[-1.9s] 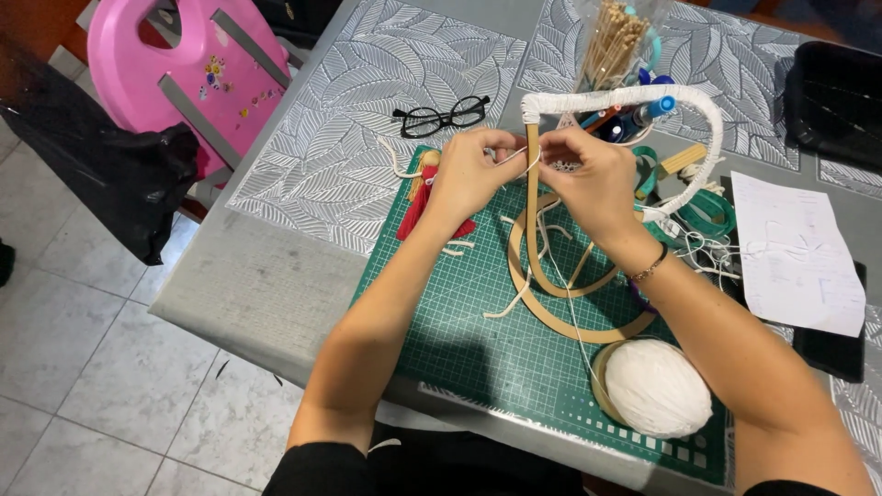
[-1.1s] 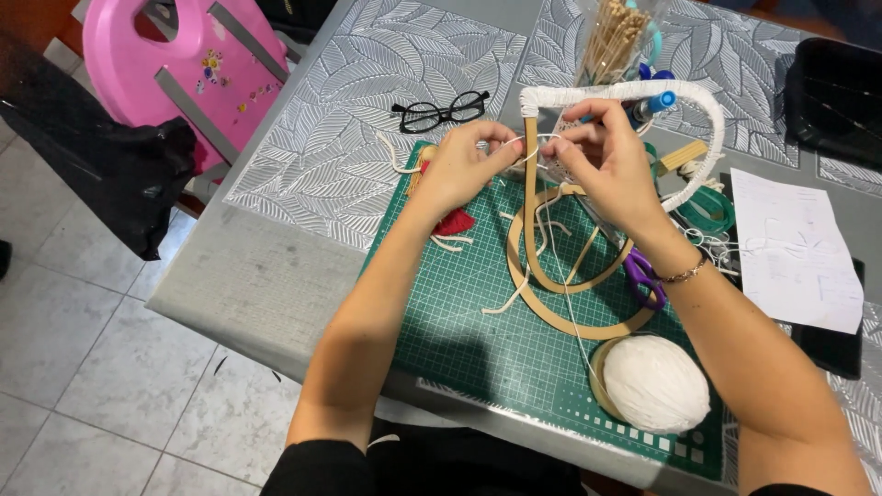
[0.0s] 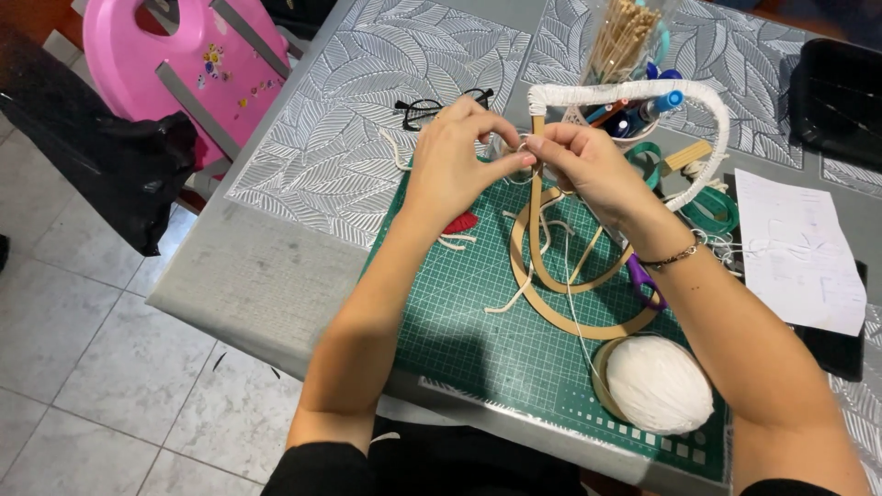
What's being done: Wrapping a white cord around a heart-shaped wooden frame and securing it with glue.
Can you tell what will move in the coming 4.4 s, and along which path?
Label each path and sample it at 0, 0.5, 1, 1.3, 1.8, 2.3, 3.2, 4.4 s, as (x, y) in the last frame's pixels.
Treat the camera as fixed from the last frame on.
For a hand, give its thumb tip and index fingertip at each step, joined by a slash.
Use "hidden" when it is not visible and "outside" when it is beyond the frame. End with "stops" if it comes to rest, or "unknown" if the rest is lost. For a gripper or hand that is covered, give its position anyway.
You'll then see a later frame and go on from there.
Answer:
white cord: (522, 152) (510, 151) (472, 194) (505, 171) (451, 248) (502, 197) (487, 247) (467, 271)
left hand: (531, 161)/(516, 149) (451, 118)/(450, 148) (412, 186)/(405, 181) (522, 197)/(502, 147) (396, 317)/(393, 294) (501, 220)/(494, 221) (470, 303)/(467, 297) (503, 236)/(487, 175)

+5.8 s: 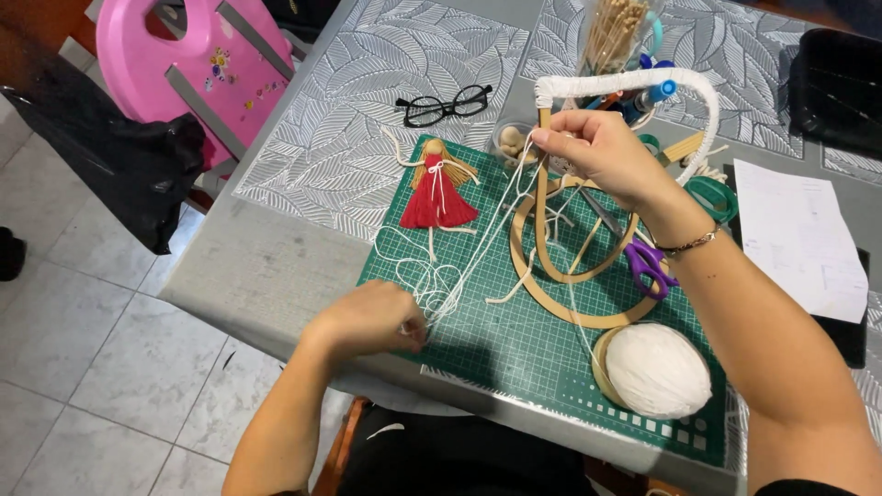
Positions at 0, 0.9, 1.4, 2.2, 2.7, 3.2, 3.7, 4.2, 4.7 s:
heart-shaped wooden frame, partly wrapped in white: (543, 175) (541, 175) (548, 175) (547, 173) (547, 172) (544, 158) stops
white cord: (462, 278) (433, 269) (433, 282) (430, 278) (433, 285) (435, 280) stops
left hand: (423, 343)/(422, 337) (415, 300)/(409, 267) (539, 173)/(529, 154) (519, 143)/(508, 139) (554, 130)/(548, 131) (548, 103)/(545, 48) (544, 95)/(542, 59) (538, 106)/(550, 36) (535, 94)/(547, 52)
right hand: (533, 136)/(532, 147) (530, 134)/(530, 143) (556, 132)/(550, 124) (604, 144)/(592, 139) (564, 139)/(556, 139) (547, 125)/(543, 133) (555, 103)/(550, 106) (559, 97)/(564, 92) (557, 93)/(572, 92)

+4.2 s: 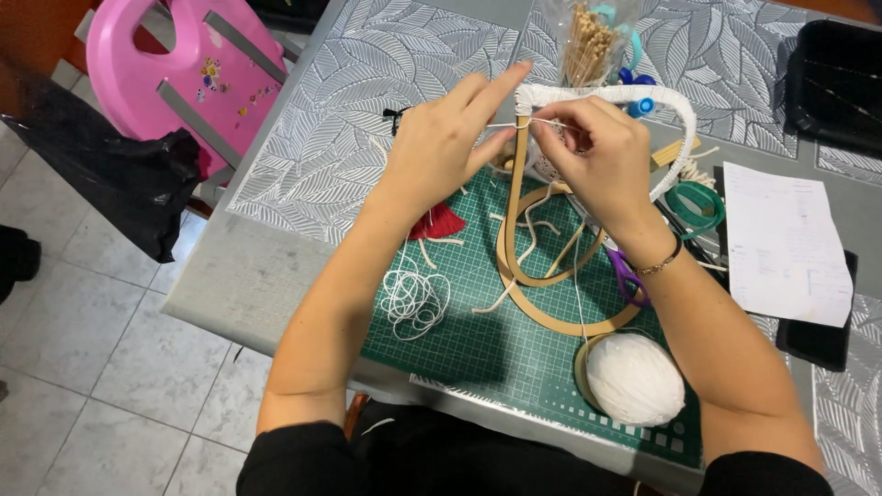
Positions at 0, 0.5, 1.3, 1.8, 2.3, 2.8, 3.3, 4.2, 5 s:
left hand: (515, 129)/(521, 66) (511, 118)/(520, 80) (501, 115)/(494, 112) (515, 123)/(522, 80) (519, 111)/(524, 81) (501, 110)/(496, 112) (516, 160)/(514, 147) (516, 152)/(503, 151) (493, 149)/(509, 179)
right hand: (533, 122)/(538, 118) (531, 119)/(547, 118) (548, 111)/(551, 117) (533, 121)/(541, 82) (532, 110)/(542, 82) (545, 110)/(559, 114) (556, 136)/(555, 140) (535, 147)/(554, 140) (579, 339)/(575, 269)

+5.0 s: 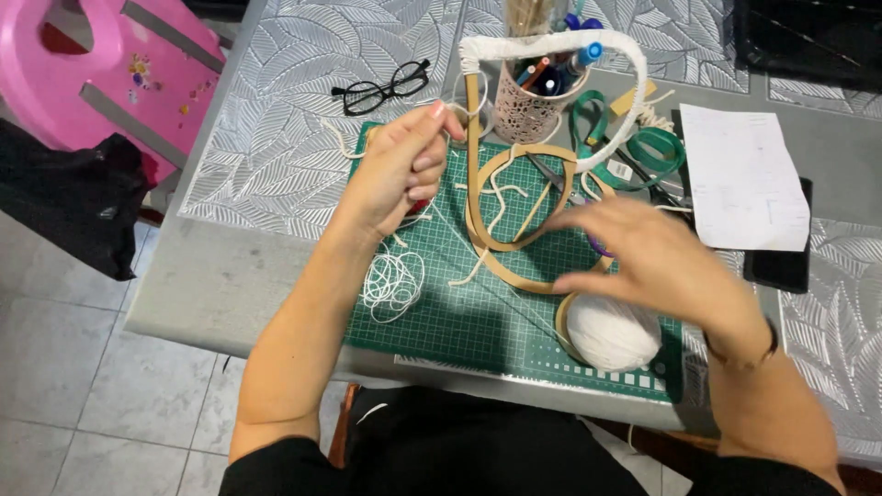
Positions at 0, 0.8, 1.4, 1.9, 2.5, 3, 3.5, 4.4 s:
white cord: (395, 280) (522, 200) (392, 281) (385, 276) stops
left hand: (445, 110)/(464, 141) (435, 104)/(456, 130) (445, 125)/(458, 139) (462, 149)/(474, 149) (470, 142)/(476, 139) (438, 100)/(437, 104) (459, 77)/(471, 81) (467, 116)/(471, 108)
right hand: (552, 294)/(543, 226) (851, 211)/(820, 217) (528, 238)/(529, 215) (494, 106)/(480, 114) (495, 101)/(481, 115) (479, 93)/(501, 85) (478, 87)/(501, 79) (479, 85)/(503, 78)

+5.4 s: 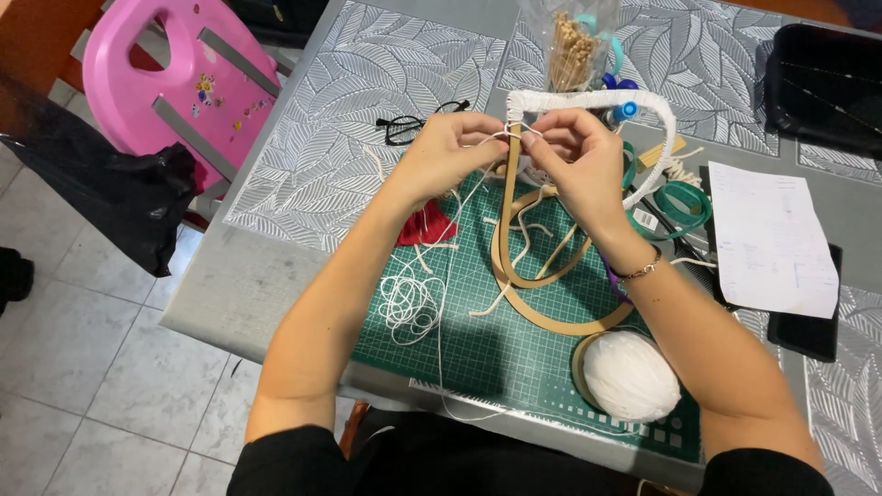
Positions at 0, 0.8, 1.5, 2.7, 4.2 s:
white cord: (413, 299) (412, 300) (411, 302) (441, 264) (457, 247)
left hand: (508, 144)/(516, 131) (518, 134)/(525, 132) (517, 134)/(518, 138) (509, 142)/(508, 147) (499, 131)/(514, 141)
right hand: (525, 135)/(537, 123) (530, 129)/(527, 120) (522, 131)/(524, 124) (829, 194)/(844, 187) (686, 237)/(675, 261)

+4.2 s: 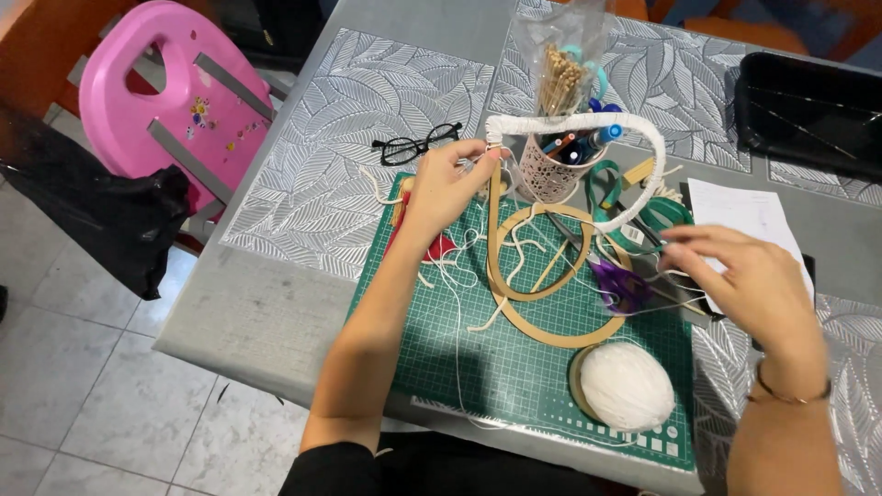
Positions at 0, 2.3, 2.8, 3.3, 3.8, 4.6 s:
white cord: (458, 262) (669, 322) (464, 300) (515, 153) (509, 150) (448, 294)
left hand: (497, 152)/(511, 161) (506, 150)/(515, 158) (517, 158)/(515, 160) (489, 151)/(493, 145) (455, 168)/(453, 146) (497, 152)/(505, 115)
right hand: (673, 248)/(664, 272) outside (554, 186)/(538, 148) (543, 161)/(541, 152) (551, 162)/(550, 154) (511, 149)/(514, 109)

